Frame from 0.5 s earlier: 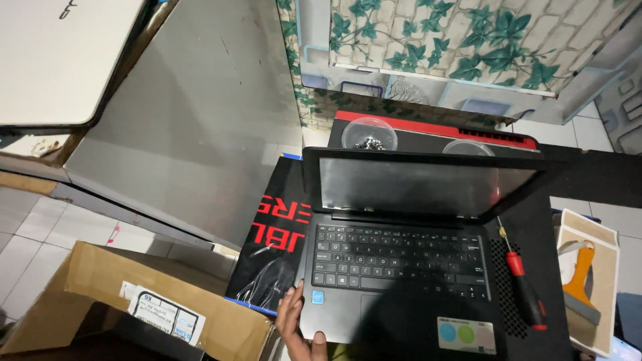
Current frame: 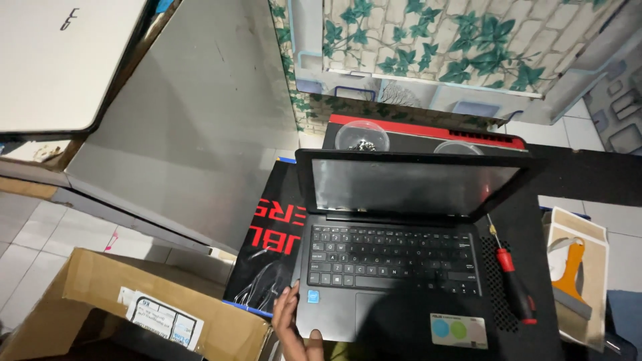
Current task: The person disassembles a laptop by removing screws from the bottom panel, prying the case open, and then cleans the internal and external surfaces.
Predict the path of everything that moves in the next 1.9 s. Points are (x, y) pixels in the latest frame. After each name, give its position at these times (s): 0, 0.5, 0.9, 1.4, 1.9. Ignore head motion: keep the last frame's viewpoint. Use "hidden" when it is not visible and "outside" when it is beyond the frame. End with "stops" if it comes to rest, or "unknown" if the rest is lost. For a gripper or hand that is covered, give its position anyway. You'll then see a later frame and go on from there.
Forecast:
crumpled white tissue: hidden (439, 181) (313, 219) (447, 234) (516, 307)

